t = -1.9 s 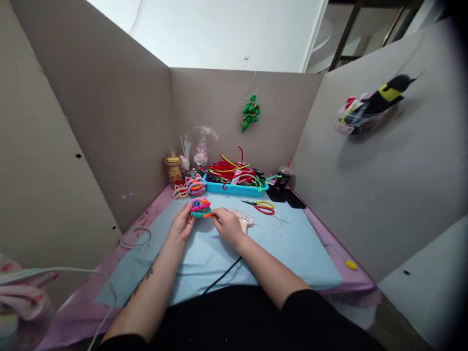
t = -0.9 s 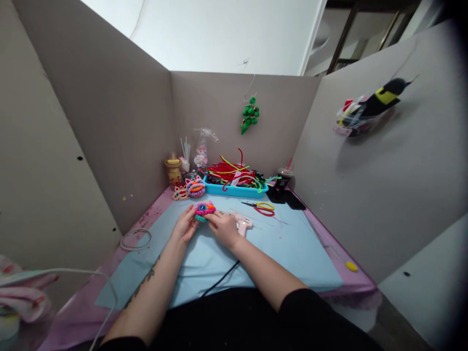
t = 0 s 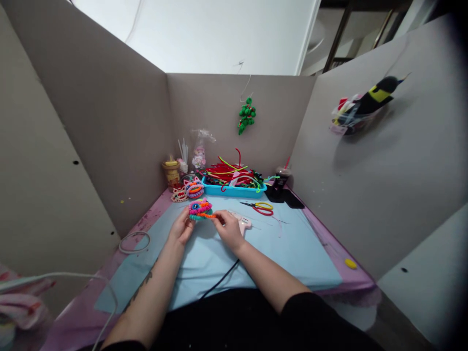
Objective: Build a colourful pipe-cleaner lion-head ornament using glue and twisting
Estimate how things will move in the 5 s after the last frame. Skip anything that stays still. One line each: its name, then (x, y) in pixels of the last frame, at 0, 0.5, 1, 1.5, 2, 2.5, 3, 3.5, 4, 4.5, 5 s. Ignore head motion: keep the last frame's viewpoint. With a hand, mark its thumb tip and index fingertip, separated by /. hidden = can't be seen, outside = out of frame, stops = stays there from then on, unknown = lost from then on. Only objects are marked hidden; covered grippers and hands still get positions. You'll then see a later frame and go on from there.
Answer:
left hand: (190, 209)/(190, 201) (192, 210)/(194, 202) (189, 208)/(190, 200) (192, 208)/(191, 201) (196, 209)/(192, 201) (198, 209)/(194, 201) stops
right hand: (214, 218)/(212, 217) (218, 214)/(217, 216) (216, 217)/(217, 214) (207, 217)/(213, 210) (208, 216)/(215, 210) (210, 215)/(220, 207) stops

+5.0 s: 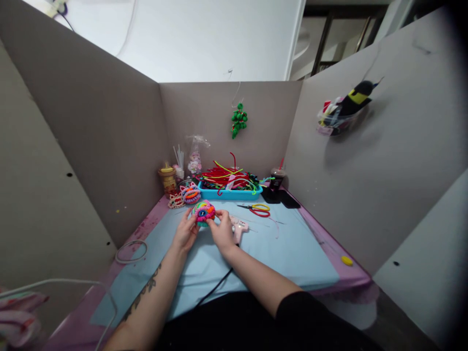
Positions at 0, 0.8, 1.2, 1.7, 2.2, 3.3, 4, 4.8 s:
left hand: (196, 215)/(192, 206) (195, 215)/(190, 206) (192, 214)/(192, 207) (196, 216)/(191, 207) (198, 215)/(194, 206) (212, 225)/(199, 206) (211, 223)/(196, 207) (209, 220)/(193, 208)
right hand: (209, 219)/(216, 213) (217, 214)/(216, 214) (211, 222)/(209, 216) (208, 222)/(210, 220) (210, 220)/(213, 219) (211, 218)/(220, 214) stops

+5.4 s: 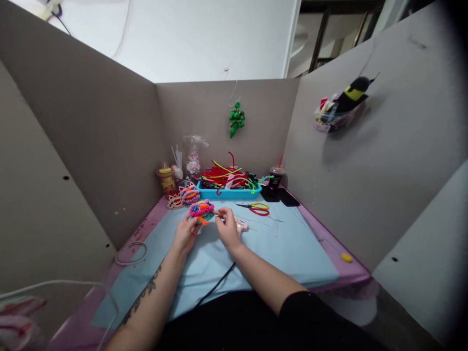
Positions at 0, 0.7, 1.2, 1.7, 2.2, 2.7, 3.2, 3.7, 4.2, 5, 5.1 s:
left hand: (199, 217)/(198, 209) (200, 217)/(198, 208) (203, 220)/(195, 207) (205, 221)/(193, 207) (204, 221)/(194, 206) (189, 214)/(192, 211) (197, 219)/(197, 208) (203, 220)/(193, 207) stops
right hand: (217, 218)/(219, 212) (224, 213)/(224, 210) (212, 224)/(208, 220) (208, 227)/(202, 219) (208, 227)/(202, 219) (220, 215)/(220, 221) (215, 220)/(216, 209) (213, 223)/(217, 211) (208, 224)/(216, 209) (214, 218)/(219, 211) (214, 218)/(219, 211)

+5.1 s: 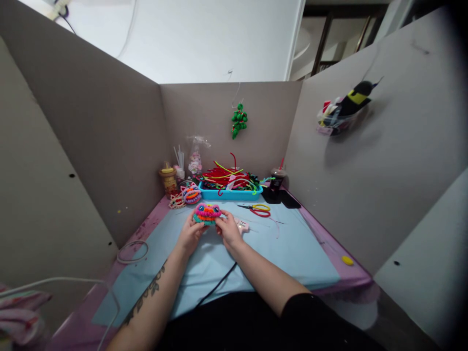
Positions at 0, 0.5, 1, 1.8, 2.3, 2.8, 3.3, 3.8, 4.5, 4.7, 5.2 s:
right hand: (216, 219)/(220, 212) (212, 220)/(219, 211) (212, 218)/(216, 211) (215, 219)/(220, 209) (215, 222)/(220, 209) (215, 219)/(221, 209) (217, 217)/(223, 210) (215, 221)/(221, 209) (213, 219)/(214, 216) (214, 218)/(213, 218) (216, 217)/(217, 218)

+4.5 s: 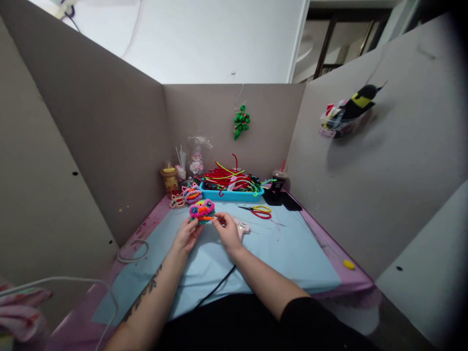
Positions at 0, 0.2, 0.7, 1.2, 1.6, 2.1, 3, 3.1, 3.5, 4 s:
colourful pipe-cleaner lion head: (202, 211) (205, 212) (207, 213) (208, 215) stops
left hand: (200, 219)/(199, 213) (202, 219)/(201, 214) (203, 220)/(203, 215) (205, 221)/(204, 215) (204, 222)/(205, 215) (206, 222)/(206, 216) (207, 222)/(206, 216) (207, 222)/(206, 215) (209, 223)/(207, 214) (210, 224)/(208, 213)

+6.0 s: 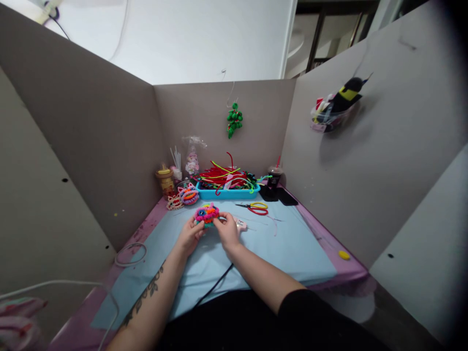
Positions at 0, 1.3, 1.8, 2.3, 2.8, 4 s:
colourful pipe-cleaner lion head: (207, 214) (202, 216) (205, 219) (191, 214) (190, 216) (197, 218)
left hand: (206, 222)/(205, 212) (205, 231)/(194, 204) (208, 239)/(195, 205) (174, 215)/(179, 202) (169, 214)/(178, 203) (184, 214)/(187, 206)
right hand: (215, 219)/(218, 215) (201, 234)/(195, 231) (207, 227)/(205, 231) (217, 219)/(220, 219) (210, 225)/(216, 237) (211, 222)/(215, 216)

